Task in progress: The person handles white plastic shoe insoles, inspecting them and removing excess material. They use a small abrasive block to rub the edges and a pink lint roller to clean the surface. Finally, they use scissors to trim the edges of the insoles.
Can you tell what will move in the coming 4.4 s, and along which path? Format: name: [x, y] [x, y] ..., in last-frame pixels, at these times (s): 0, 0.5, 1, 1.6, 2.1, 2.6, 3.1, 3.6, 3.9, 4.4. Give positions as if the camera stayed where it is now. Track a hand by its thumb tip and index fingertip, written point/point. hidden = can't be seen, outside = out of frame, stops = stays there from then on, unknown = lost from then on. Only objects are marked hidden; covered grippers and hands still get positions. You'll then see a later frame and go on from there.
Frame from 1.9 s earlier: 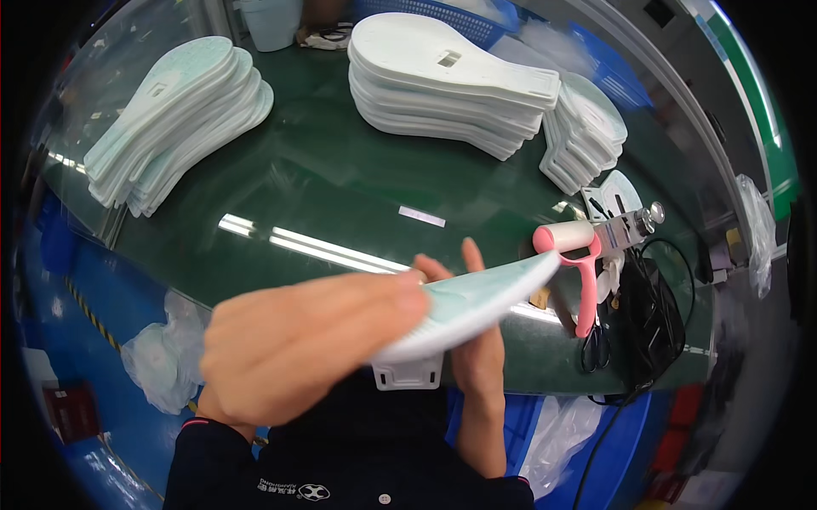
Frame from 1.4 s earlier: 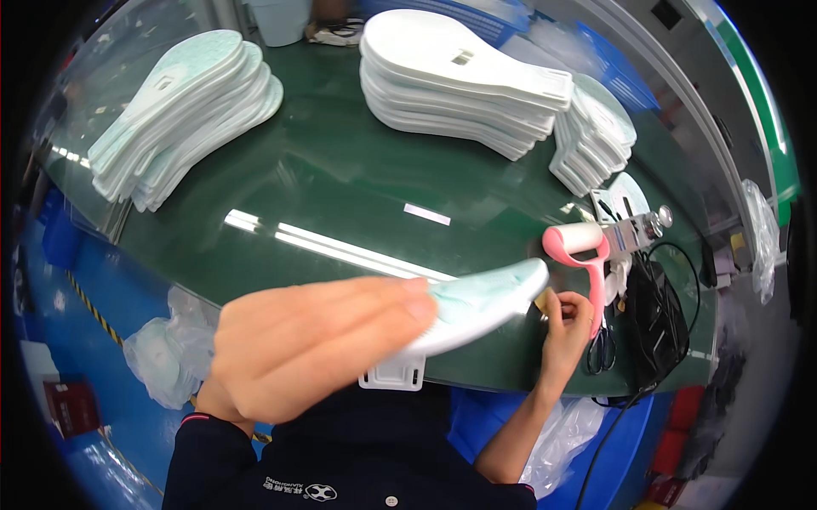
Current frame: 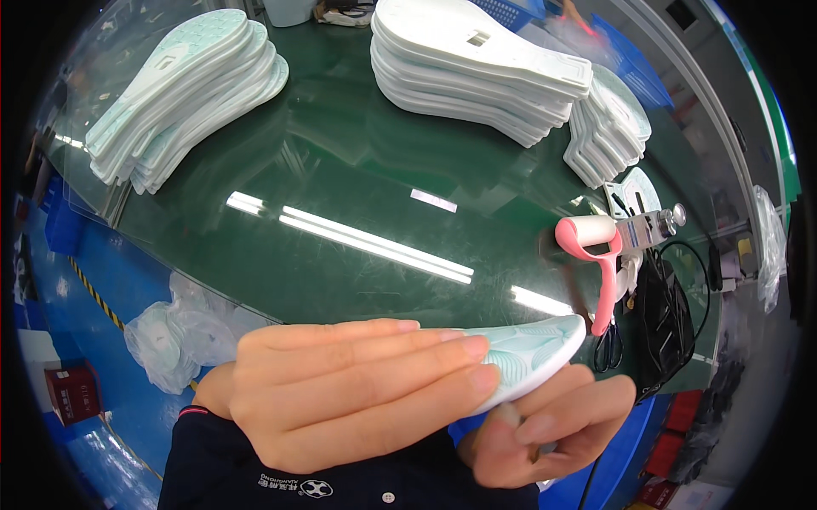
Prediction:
white paddle-shaped insole with mint pattern: [492, 363] [491, 360] [483, 352] [433, 166] [454, 196] [480, 29] stops
small tan abrasive block: [536, 450] hidden hidden [544, 286] stops
left hand: [433, 402]/[465, 368] [423, 378]/[453, 354] [410, 363]/[445, 342] [212, 69]/[245, 33] [293, 109]/[348, 100] [403, 7]/outside [403, 15]/outside outside outside [406, 3]/outside
right hand: [450, 438]/[524, 428] [525, 398]/[597, 390] [515, 452]/[546, 451] [471, 343]/[465, 305] [581, 278]/[598, 229] [594, 94]/[602, 66] [570, 84]/[587, 65] [585, 60]/[594, 58] [577, 61]/[589, 63] [585, 71]/[596, 62]

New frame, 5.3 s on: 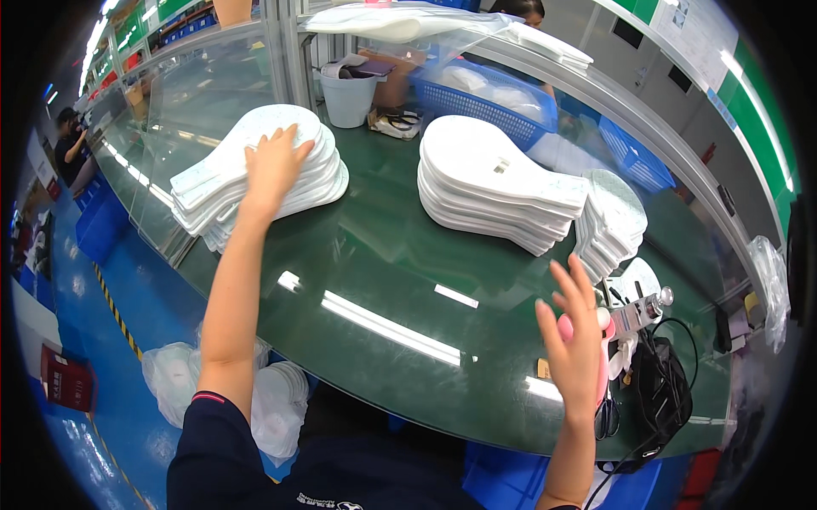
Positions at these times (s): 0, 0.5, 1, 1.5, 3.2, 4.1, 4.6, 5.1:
white paddle-shaped insole with mint pattern: [243, 150] [242, 130] [480, 356] [516, 346] [513, 361] [532, 377] [485, 364] [466, 374]
left hand: [310, 145]/[295, 122] [247, 120]/[248, 102] [442, 394]/[478, 369] [441, 380]/[437, 304] [444, 413]/[438, 344] [337, 374]/[339, 397] [427, 380]/[431, 327] [431, 364]/[428, 343]
right hand: [544, 307]/[557, 267] [486, 373]/[491, 344] [436, 434]/[484, 359] [595, 413]/[575, 362] [556, 427]/[604, 405] [593, 431]/[574, 388] [563, 406]/[536, 371] [545, 372]/[558, 366]

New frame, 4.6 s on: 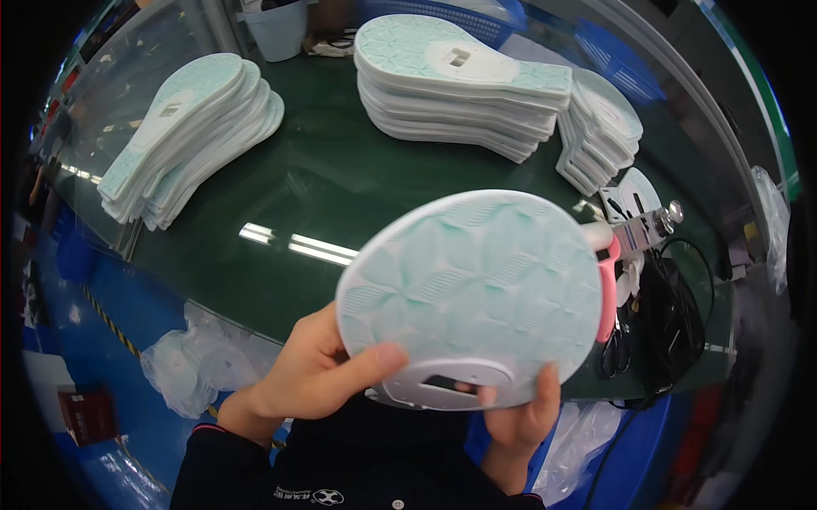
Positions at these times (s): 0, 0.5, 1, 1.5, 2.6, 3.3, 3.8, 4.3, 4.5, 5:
white paddle-shaped insole with mint pattern: [466, 312] [441, 330] [462, 354] [459, 369] [453, 368] [436, 352] [458, 307] [480, 309] [481, 316] [467, 320]
small tan abrasive block: hidden [541, 298] [601, 409] [497, 443] [497, 424] hidden hidden hidden hidden hidden
left hand: [386, 345]/[387, 268] [387, 324]/[383, 292] [397, 363]/[424, 339] [406, 395]/[421, 362] [408, 383]/[420, 360] [366, 344]/[409, 341] [373, 339]/[378, 283] [388, 364]/[377, 310] [383, 363]/[366, 324] [410, 373]/[363, 255]
right hand: [573, 355]/[536, 309] [546, 304]/[560, 296] [578, 392]/[598, 372] [449, 403]/[496, 410] [430, 402]/[476, 393] [606, 306]/[607, 295] [552, 381]/[534, 328] [558, 382]/[560, 322] [559, 388]/[563, 325] [544, 406]/[551, 338]

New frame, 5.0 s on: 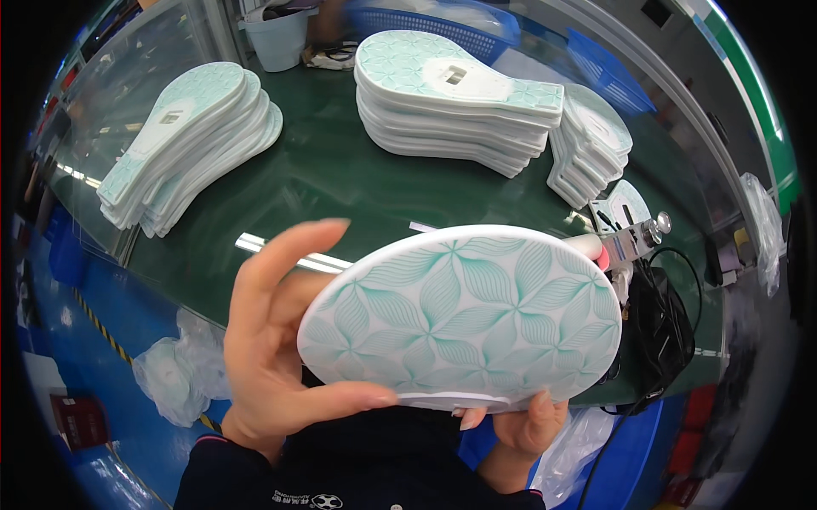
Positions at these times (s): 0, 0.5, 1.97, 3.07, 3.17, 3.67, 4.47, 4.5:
white paddle-shaped insole with mint pattern: [462, 329] [470, 328] [529, 260] [529, 252] [495, 250] [412, 291] [477, 274] [488, 263]
left hand: [413, 378]/[367, 269] [315, 261]/[392, 258] [414, 437]/[445, 369] [452, 407]/[395, 224] [446, 407]/[426, 233] [226, 284]/[379, 226] [333, 376]/[354, 260] [350, 398]/[377, 279]
right hand: [536, 410]/[541, 346] [541, 390]/[540, 339] [679, 270]/[601, 186] [499, 343]/[522, 232] [444, 363]/[450, 275] [526, 370]/[559, 289] [619, 325]/[547, 248] [631, 317]/[564, 233]

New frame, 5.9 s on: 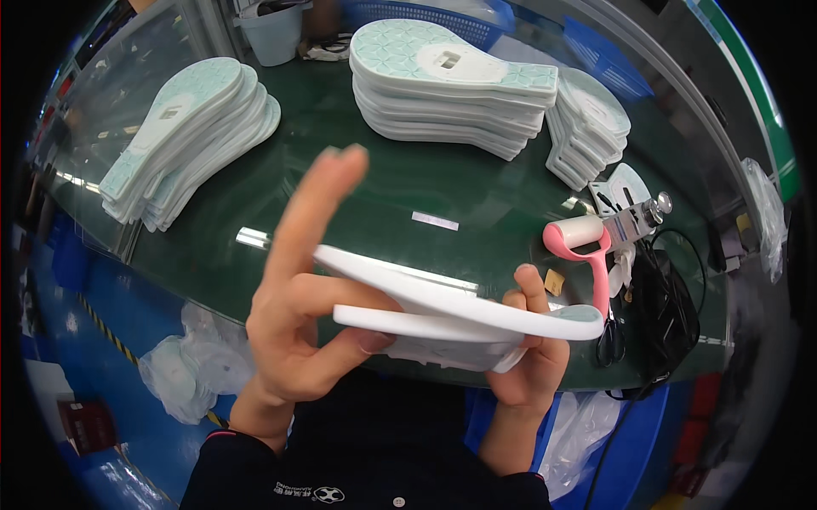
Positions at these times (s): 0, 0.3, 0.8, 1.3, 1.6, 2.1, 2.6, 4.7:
white paddle-shaped insole with mint pattern: [453, 319] [461, 334] [449, 360] [446, 333] [450, 361] [455, 329] [422, 331] [407, 334]
small tan abrasive block: [554, 282] [554, 282] [554, 282] [554, 282] [554, 282] [554, 282] [554, 282] [501, 436]
left hand: [400, 334]/[384, 300] [418, 369]/[409, 362] [410, 410]/[413, 401] [418, 419]/[364, 294] [433, 412]/[437, 373] [393, 344]/[390, 229] [407, 339]/[412, 309] [419, 409]/[429, 382]
right hand: [543, 321]/[522, 259] [573, 319]/[559, 267] [470, 401]/[505, 352] [547, 352]/[553, 338] [482, 352]/[491, 336] [516, 357]/[532, 354] [527, 320]/[523, 290] [434, 420]/[470, 408]

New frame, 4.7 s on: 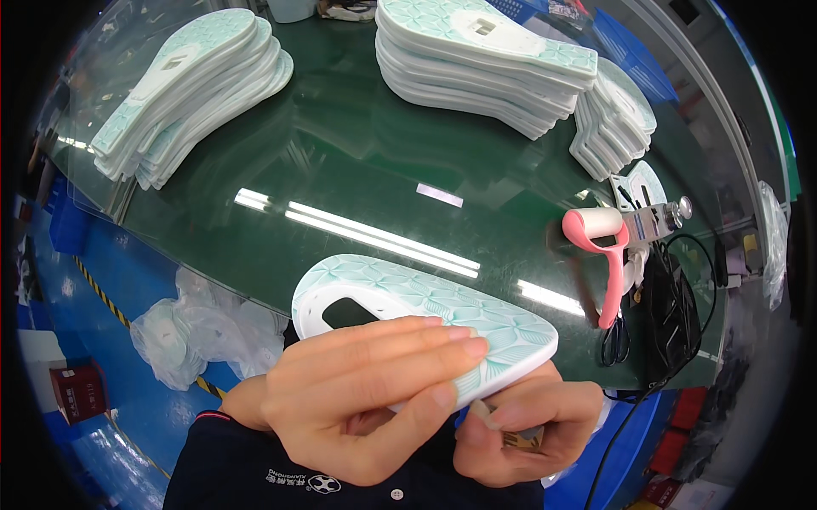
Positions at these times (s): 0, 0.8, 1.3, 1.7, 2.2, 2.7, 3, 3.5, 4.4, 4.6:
white paddle-shaped insole with mint pattern: [428, 319] [434, 319] [439, 319] [440, 317] [440, 318] [442, 321] [447, 327] stops
small tan abrasive block: [521, 439] [519, 436] [525, 426] [532, 421] [529, 415] [529, 419] [530, 423] [531, 429] [563, 266] [563, 266]
left hand: [434, 405]/[454, 380] [439, 396]/[454, 375] [440, 391]/[453, 369] [439, 380]/[456, 365] [435, 373]/[456, 362] [426, 366]/[449, 362] [413, 394]/[440, 380] [412, 386]/[437, 374] [418, 414]/[427, 387] [433, 424]/[440, 392]
right hand: [447, 417]/[493, 408] [447, 419]/[493, 409] [447, 412]/[502, 396] [452, 406]/[505, 392] [453, 402]/[500, 389] [462, 391]/[509, 392] [478, 428]/[538, 419] [464, 402]/[517, 401] [620, 351]/[644, 313] [500, 449]/[530, 371]

